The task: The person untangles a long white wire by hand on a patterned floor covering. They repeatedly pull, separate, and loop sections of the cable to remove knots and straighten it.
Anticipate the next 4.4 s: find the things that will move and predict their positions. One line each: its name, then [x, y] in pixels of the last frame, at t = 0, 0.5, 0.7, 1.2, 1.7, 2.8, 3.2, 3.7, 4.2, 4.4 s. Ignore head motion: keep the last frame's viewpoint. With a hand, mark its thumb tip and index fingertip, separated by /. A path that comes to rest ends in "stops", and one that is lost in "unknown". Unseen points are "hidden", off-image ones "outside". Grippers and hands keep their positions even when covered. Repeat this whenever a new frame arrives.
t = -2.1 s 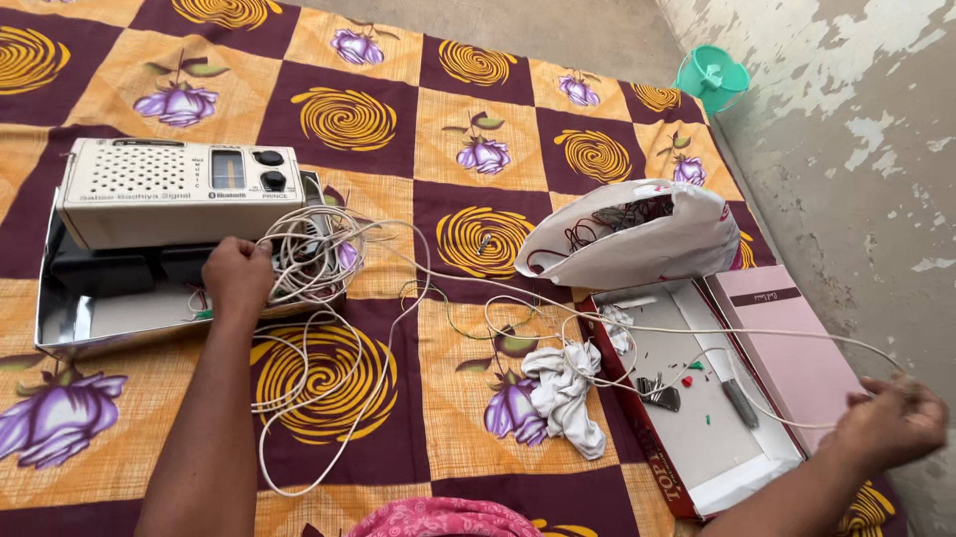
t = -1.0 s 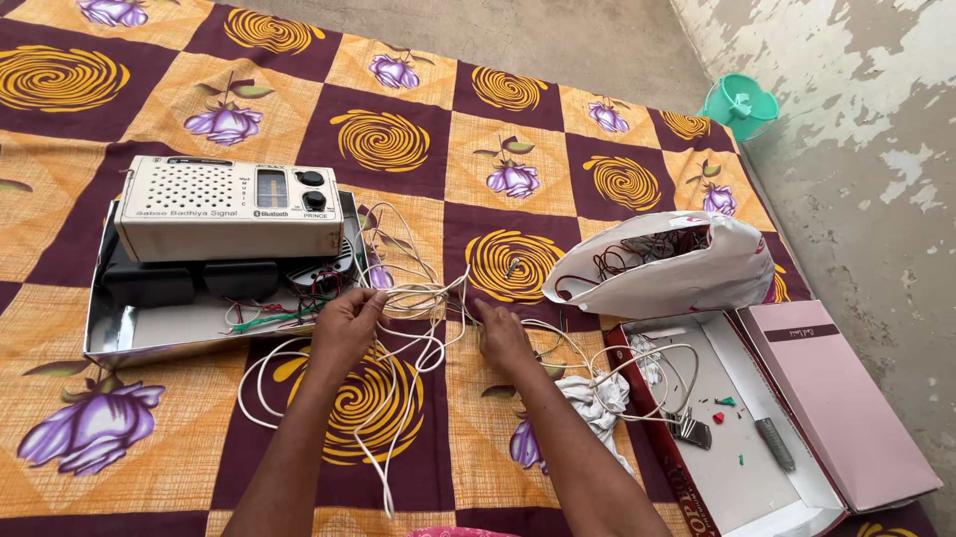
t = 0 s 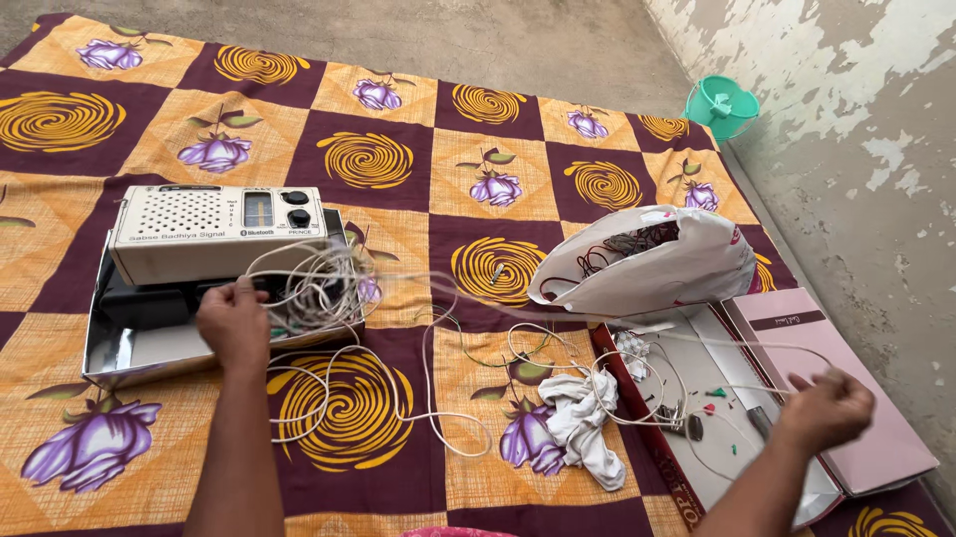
long white wire: [336, 298] [371, 322] [368, 321] [377, 327] [369, 325] [418, 329] [410, 342] [400, 323] [420, 344] [422, 342]
left hand: [257, 275]/[262, 286] [329, 296]/[327, 302] [326, 311]/[324, 313] [339, 323]/[342, 323] [321, 313]/[315, 310] [369, 301]/[372, 302] [227, 294]/[232, 297] [255, 296]/[241, 289] [415, 293]/[394, 272] [408, 302]/[397, 301]
right hand: [826, 364]/[824, 366] [625, 317]/[635, 304] [490, 320]/[493, 298] [443, 304]/[453, 270] [496, 307]/[502, 286] [690, 319]/[681, 307] [781, 355]/[775, 345] [663, 356]/[660, 339] [638, 386]/[629, 369] [645, 394]/[639, 384]

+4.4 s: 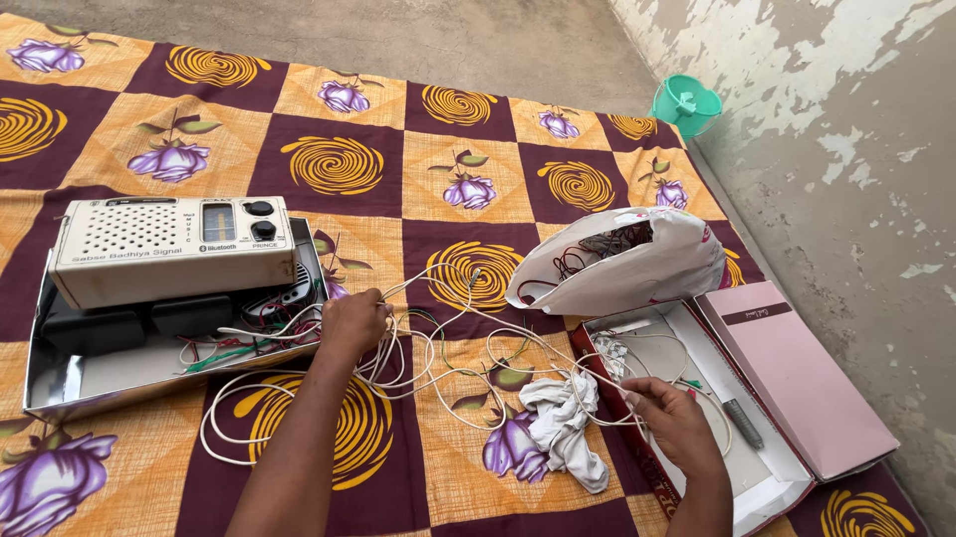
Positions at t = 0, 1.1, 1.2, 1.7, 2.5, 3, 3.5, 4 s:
long white wire: [406, 346] [402, 361] [414, 363] [449, 331] [460, 339] [457, 344] [435, 338] [449, 321]
left hand: [391, 305]/[379, 304] [389, 297]/[384, 309] [390, 306]/[382, 316] [304, 259]/[310, 265] [431, 327]/[422, 304] [438, 321]/[423, 322] [390, 303]/[367, 314] [282, 293]/[266, 298]
right hand: [632, 391]/[625, 382] [492, 328]/[491, 326] [518, 318]/[517, 317] [580, 310]/[578, 306] [578, 316]/[575, 314] [587, 313]/[583, 310] [626, 308]/[623, 306] [680, 316]/[680, 316]

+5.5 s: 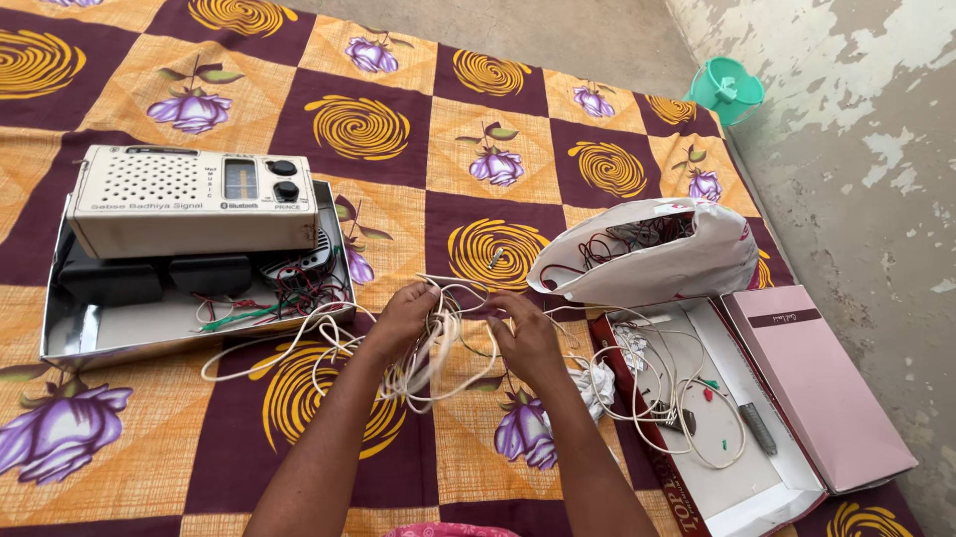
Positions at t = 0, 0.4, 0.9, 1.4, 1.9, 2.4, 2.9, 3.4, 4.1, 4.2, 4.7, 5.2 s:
long white wire: [441, 336] [436, 340] [454, 335] [463, 341] [432, 318] [383, 316] [405, 324] [405, 319] [403, 327] [394, 330] [408, 324] [434, 330]
left hand: [440, 291]/[445, 304] [449, 303]/[452, 322] [412, 293]/[416, 310] [426, 346]/[410, 330] [377, 298]/[365, 299] [309, 287]/[306, 296] [429, 328]/[426, 305] [405, 320]/[404, 321] [392, 298]/[380, 297] [373, 290]/[359, 289] [346, 275]/[344, 279] [434, 358]/[420, 342]
right hand: [489, 321]/[491, 306] [466, 317]/[467, 309] [529, 305]/[531, 306] [547, 302]/[544, 304] [612, 299]/[605, 302] [667, 317]/[665, 310] [652, 316]/[655, 314] [639, 310]/[650, 296] [477, 355]/[475, 349] [505, 355]/[500, 350] [629, 318]/[629, 308] [609, 318]/[608, 309]

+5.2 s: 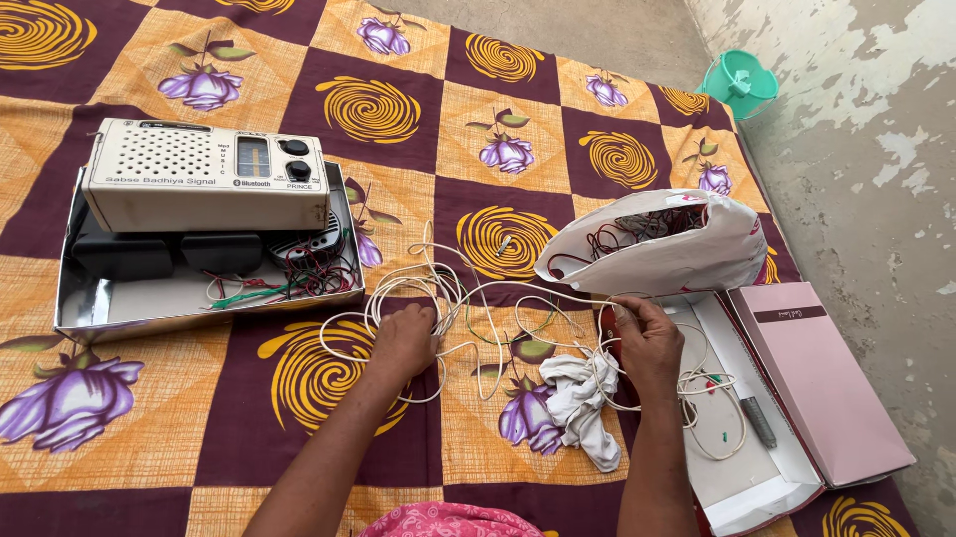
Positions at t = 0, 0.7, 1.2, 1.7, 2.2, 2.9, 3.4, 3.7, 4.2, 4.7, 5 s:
long white wire: [441, 313] [438, 316] [453, 330] [434, 328] [372, 293] [414, 299] [367, 295] [387, 298] [413, 288] [429, 300] [457, 329]
left hand: [440, 341]/[426, 325] [447, 333]/[432, 325] [453, 320]/[444, 323] [424, 294]/[425, 303] [308, 240]/[316, 247] [414, 266]/[407, 263] [348, 248]/[340, 249] [365, 253]/[358, 250] [424, 332]/[407, 315] [434, 311]/[428, 312] [453, 329]/[450, 325]
right hand: [617, 306]/[615, 298] [468, 327]/[457, 310] [467, 315]/[466, 306] [474, 332]/[471, 323] [625, 316]/[622, 311] [513, 317]/[519, 285] [549, 331]/[546, 328] [669, 312]/[668, 312] [657, 306]/[654, 310] [617, 297]/[626, 272] [469, 323]/[470, 304]

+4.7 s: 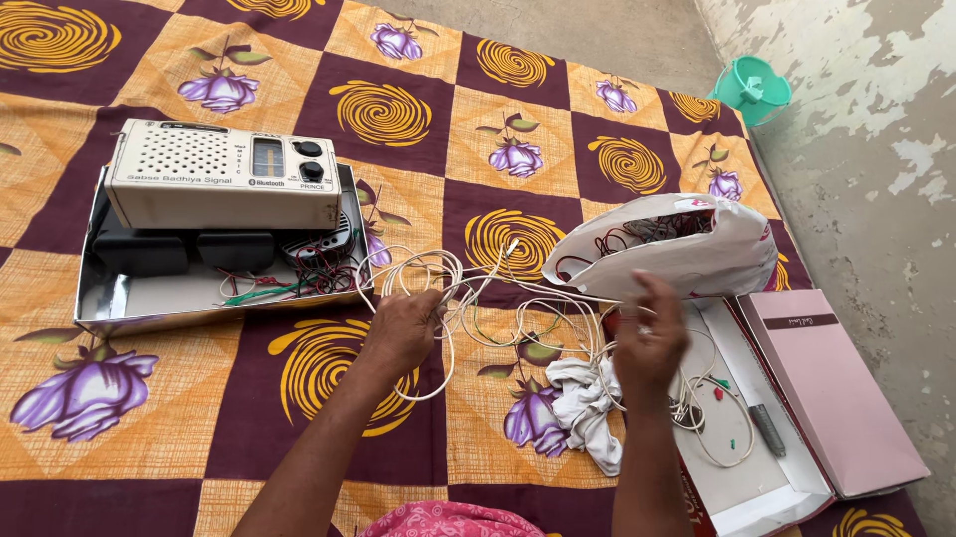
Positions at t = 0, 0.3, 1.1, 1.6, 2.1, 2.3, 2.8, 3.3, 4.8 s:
long white wire: [441, 298] [468, 327] [451, 314] [460, 315] [458, 330] [462, 326] [451, 320] [455, 309] [464, 325]
left hand: [445, 309]/[438, 310] [464, 326]/[460, 323] [366, 265]/[384, 270] [386, 266]/[400, 274] [424, 266]/[430, 267] [429, 267]/[412, 275] [403, 305]/[389, 282] [413, 292]/[409, 278] [381, 299]/[389, 291]
right hand: [626, 300]/[636, 275] [479, 321]/[481, 302] [558, 324]/[551, 325] [631, 289]/[634, 288] [489, 331]/[481, 323] [496, 318]/[493, 311] [555, 321]/[554, 309] [581, 304]/[582, 285] [566, 302]/[572, 280]

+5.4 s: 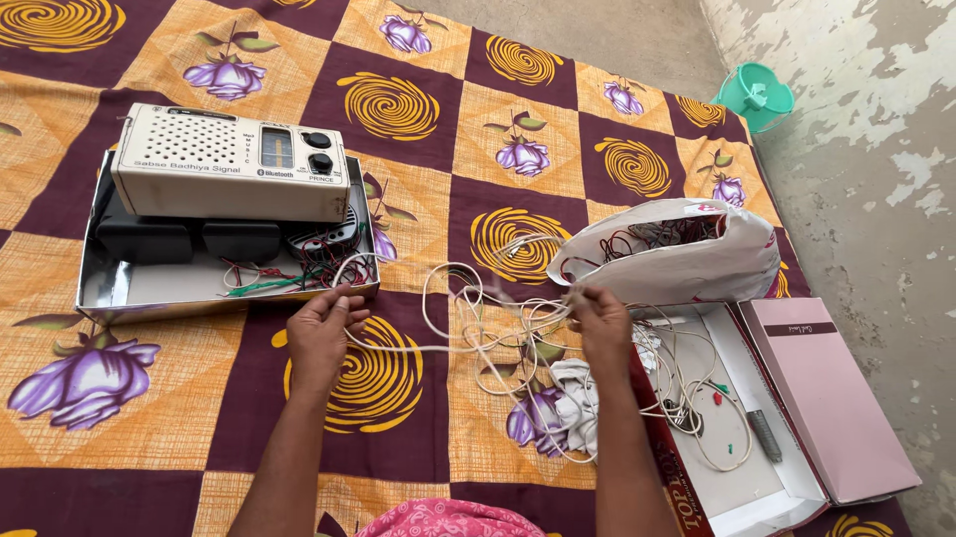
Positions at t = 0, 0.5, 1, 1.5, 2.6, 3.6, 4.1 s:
long white wire: [493, 325] [519, 319] [512, 323] [505, 337] [482, 316] [470, 317] [446, 305]
left hand: [347, 298]/[353, 285] [316, 313]/[316, 299] [466, 308]/[453, 287] [489, 310]/[488, 299] [432, 285]/[427, 277] [447, 282]/[434, 275] [364, 262]/[358, 251]
right hand: [572, 297]/[569, 293] [609, 315]/[612, 306] [565, 332]/[562, 318] [547, 313]/[544, 296] [641, 311]/[640, 310] [494, 338]/[480, 337] [663, 306]/[663, 307]

